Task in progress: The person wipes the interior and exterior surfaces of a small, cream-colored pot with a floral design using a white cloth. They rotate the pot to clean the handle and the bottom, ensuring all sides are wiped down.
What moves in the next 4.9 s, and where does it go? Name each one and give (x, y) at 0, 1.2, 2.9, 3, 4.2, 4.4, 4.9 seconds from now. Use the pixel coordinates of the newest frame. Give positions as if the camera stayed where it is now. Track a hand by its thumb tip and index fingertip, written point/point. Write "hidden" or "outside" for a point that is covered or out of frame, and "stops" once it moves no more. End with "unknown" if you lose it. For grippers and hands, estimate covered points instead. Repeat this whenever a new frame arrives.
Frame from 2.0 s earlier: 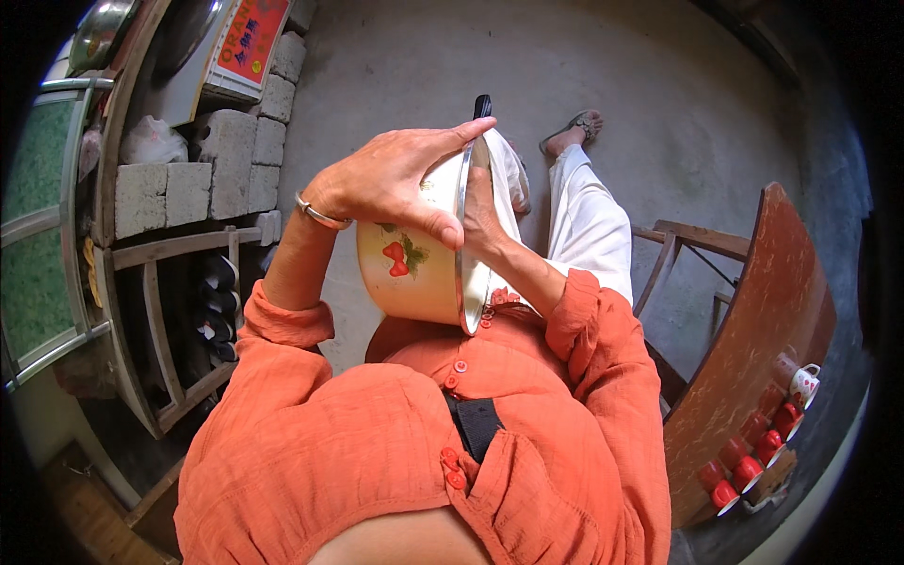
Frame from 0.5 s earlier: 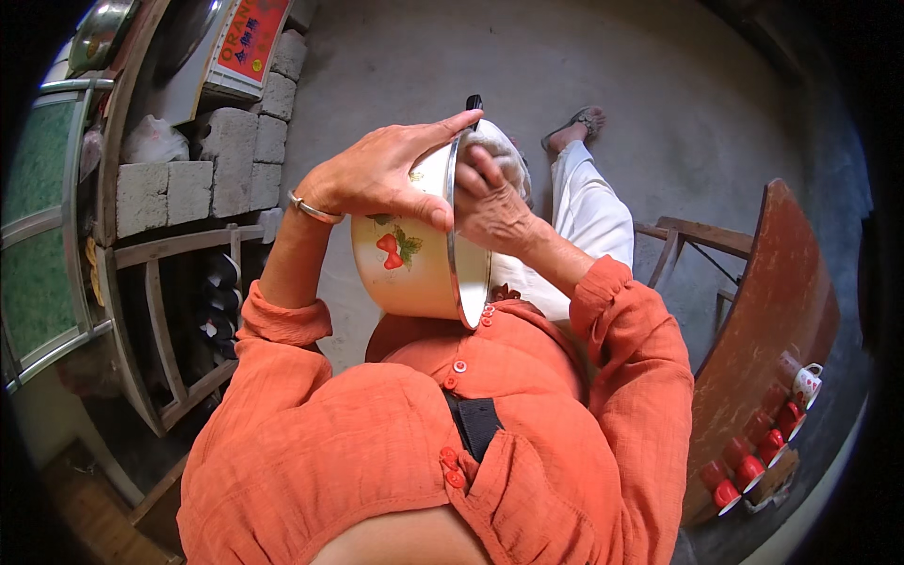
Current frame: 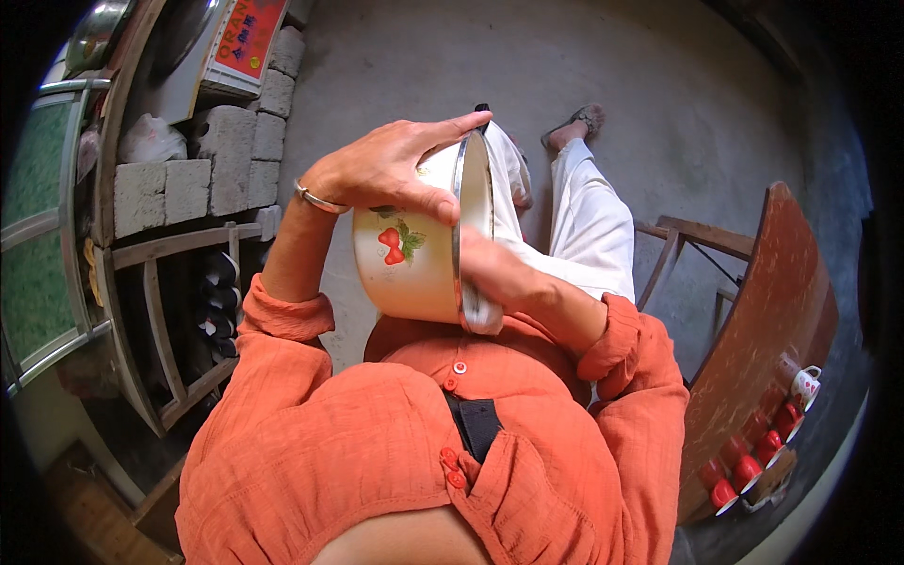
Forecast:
cream floral pot with black handle: (421, 236) (416, 236) (408, 242) (403, 240) (421, 232) stops
white cloth: (482, 304) (483, 244) (473, 186) (463, 194) (473, 316) (485, 254) (466, 274)
left hand: (454, 236)/(481, 114) (458, 200)/(469, 111) (442, 139)/(459, 126) (437, 135)/(456, 125) (465, 129)/(466, 141) (471, 130)/(472, 138) (441, 136)/(461, 131)
right hand: (433, 228)/(424, 259) (490, 147)/(438, 180) (438, 158)/(419, 166) (421, 203)/(408, 204) (438, 294)/(439, 300) (472, 221)/(441, 213) (445, 272)/(426, 270)

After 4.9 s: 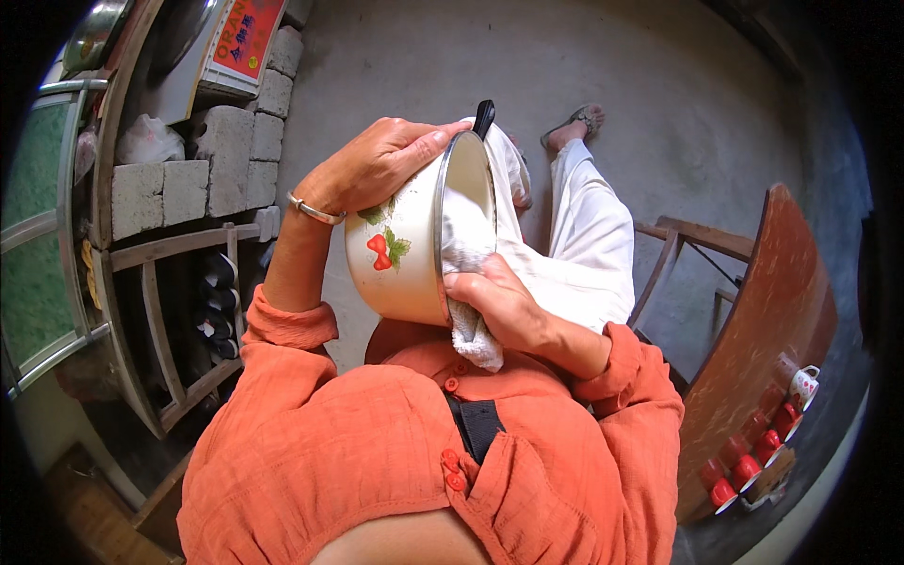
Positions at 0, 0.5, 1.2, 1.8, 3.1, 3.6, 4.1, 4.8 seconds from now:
cream floral pot with black handle: (418, 232) (416, 243) (416, 245) (413, 232) (390, 197) (391, 200) (397, 232) (403, 220)
white cloth: (470, 275) (486, 129) (491, 153) (487, 233) (434, 266) (464, 250) (417, 175) (402, 229)
left hand: (446, 136)/(465, 131) (436, 137)/(445, 87) (434, 139)/(443, 85) (433, 135)/(457, 119) (372, 120)/(400, 114) (369, 132)/(390, 119) (395, 118)/(422, 124) (420, 129)/(450, 127)
right hand: (450, 274)/(430, 271) (431, 183)/(431, 140) (448, 189)/(455, 153) (466, 224)/(482, 223) (423, 323)/(402, 291) (471, 271)/(450, 259) (428, 189)/(403, 178) (387, 273)/(372, 249)

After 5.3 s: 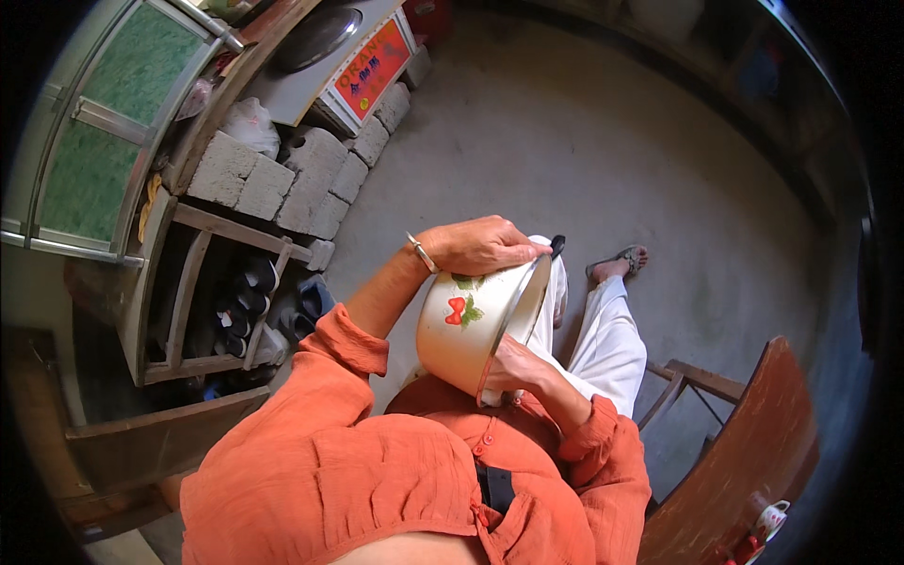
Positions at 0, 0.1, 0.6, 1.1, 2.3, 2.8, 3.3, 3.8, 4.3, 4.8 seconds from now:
cream floral pot with black handle: (477, 322) (478, 321) (491, 324) (493, 326) (506, 316) (510, 314) (507, 316) (508, 315) (498, 308) (500, 306)
white cloth: (492, 395) (490, 386) (510, 395) hidden hidden (561, 309) (561, 300) (560, 290) (560, 280) (559, 270)
left hand: (536, 252)/(543, 252) (534, 252)/(545, 251) (545, 255)/(551, 253) (548, 255)/(547, 255) (557, 243)/(557, 244) (557, 240)/(568, 238) (560, 242)/(565, 239) (563, 241)/(563, 243) (544, 231)/(548, 233) (543, 228)/(550, 229)
right hand: (461, 346)/(459, 330) (463, 326)/(464, 306) (479, 371)/(472, 328) (485, 367)/(481, 333) (543, 287)/(524, 276) (517, 361)/(512, 341) (533, 369)/(528, 347) (532, 359)/(526, 339) (541, 293)/(522, 280) (515, 317)/(515, 289)

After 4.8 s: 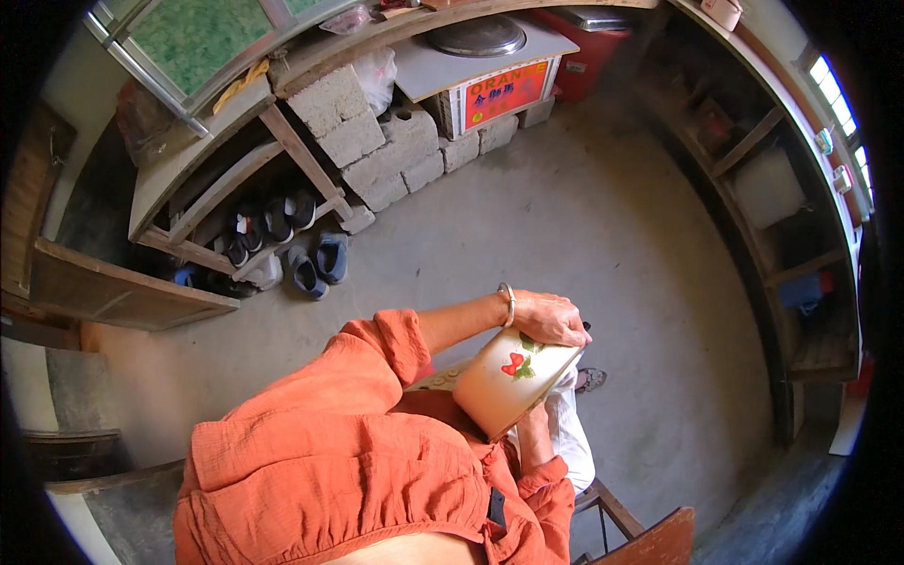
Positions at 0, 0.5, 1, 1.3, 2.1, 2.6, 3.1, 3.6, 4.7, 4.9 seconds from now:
cream floral pot with black handle: (513, 377) (510, 379) (508, 381) (509, 381) (506, 377) (507, 379) (496, 388) (509, 368) (505, 391) (502, 397)
white cloth: (569, 375) (571, 367) (501, 439) (564, 380) (564, 364) (579, 424) (564, 358) (490, 394) (586, 351) (594, 349)
left hand: (582, 342)/(583, 341) (580, 345)/(584, 344) (581, 347)/(581, 345) (582, 346)/(579, 346) (576, 342)/(582, 340) (580, 346)/(580, 344) (554, 347)/(576, 342) (581, 336)/(579, 343) (572, 344)/(584, 333) (567, 338)/(589, 321)
right hand: (516, 390)/(525, 366) (518, 370)/(540, 347) (517, 371)/(524, 351) (538, 372)/(536, 349) (529, 376)/(529, 356) (550, 412)/(569, 389) (551, 372)/(567, 352) (501, 410)/(513, 404) (589, 342)/(579, 345) (586, 359)/(583, 345)

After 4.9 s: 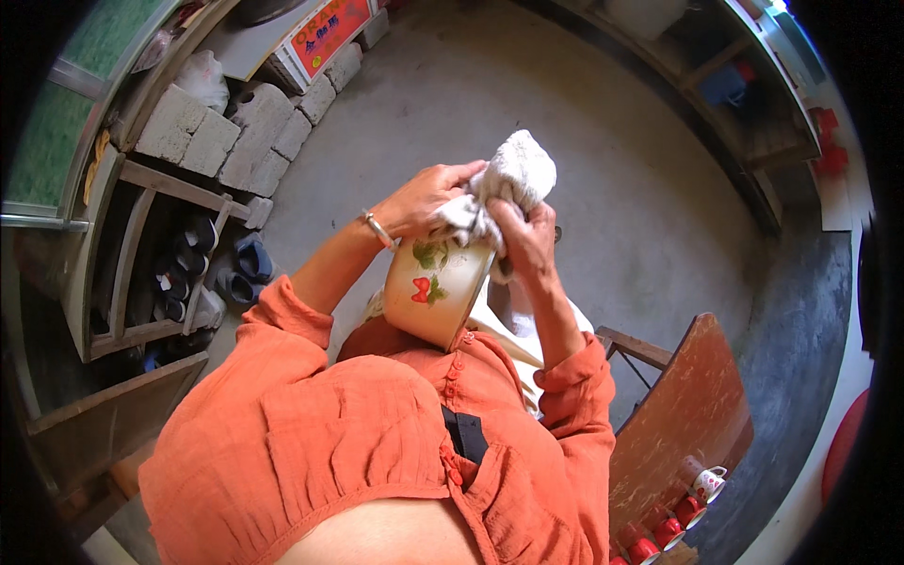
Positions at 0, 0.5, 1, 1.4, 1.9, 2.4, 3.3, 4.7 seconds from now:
cream floral pot with black handle: (439, 285) (457, 234) (454, 267) (456, 230) (452, 249) (446, 248) (446, 241) (436, 252)
white cloth: (500, 191) (417, 275) (558, 217) (493, 189) (444, 215) (455, 195) (452, 191) (464, 181)
left hand: (469, 195)/(487, 170) (496, 141)/(506, 159) (507, 194)/(516, 212) (480, 287)/(436, 287) (484, 319)/(440, 317) (484, 335)/(438, 326) (468, 319)/(422, 317) (387, 319)/(387, 305)
right hand: (496, 204)/(488, 193) (407, 304)/(409, 286) (571, 212)/(555, 200) (497, 210)/(496, 193) (479, 235)/(475, 209) (468, 233)/(470, 205) (465, 216)/(466, 192) (483, 202)/(485, 188)

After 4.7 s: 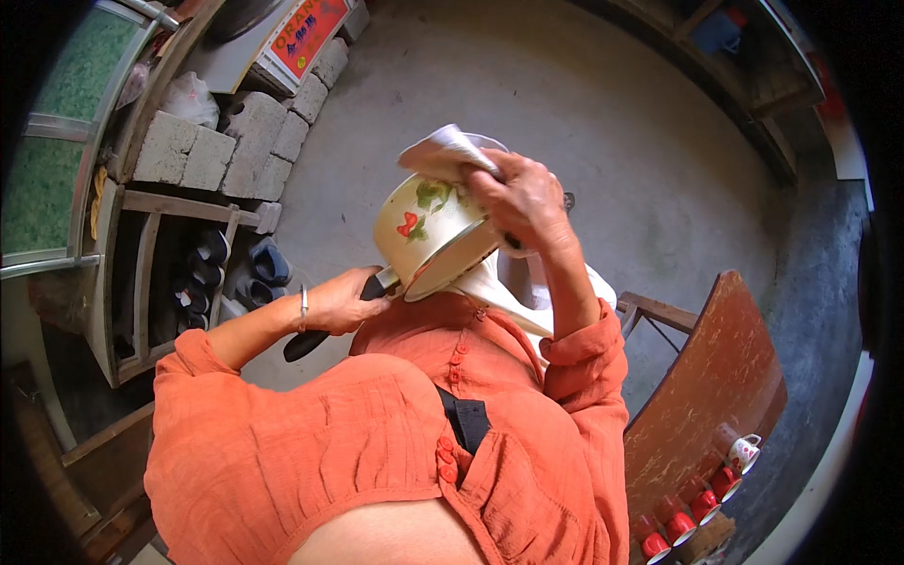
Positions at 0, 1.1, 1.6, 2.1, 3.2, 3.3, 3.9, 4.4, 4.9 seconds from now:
cream floral pot with black handle: (436, 233) (436, 229) (442, 199) (458, 214) (464, 188) (470, 185) (471, 192) (440, 218) (470, 256)
white cloth: (452, 155) (504, 221) (521, 129) (462, 138) (420, 216) (425, 195) (432, 208) (488, 150) (507, 168)
left hand: (393, 307)/(394, 292) (391, 307)/(392, 289) (411, 275)/(394, 279) (424, 259)/(414, 266) (420, 260)/(402, 269) (419, 269)/(398, 272) (418, 285)/(412, 284) (401, 297)/(392, 293) (407, 309)/(423, 292)
right hand: (473, 174)/(476, 160) (496, 189)/(484, 196) (506, 166)/(509, 156) (480, 169)/(484, 150) (431, 233)/(425, 213) (435, 218)/(438, 191) (437, 232)/(436, 199) (489, 153)/(479, 155) (514, 195)/(501, 197)

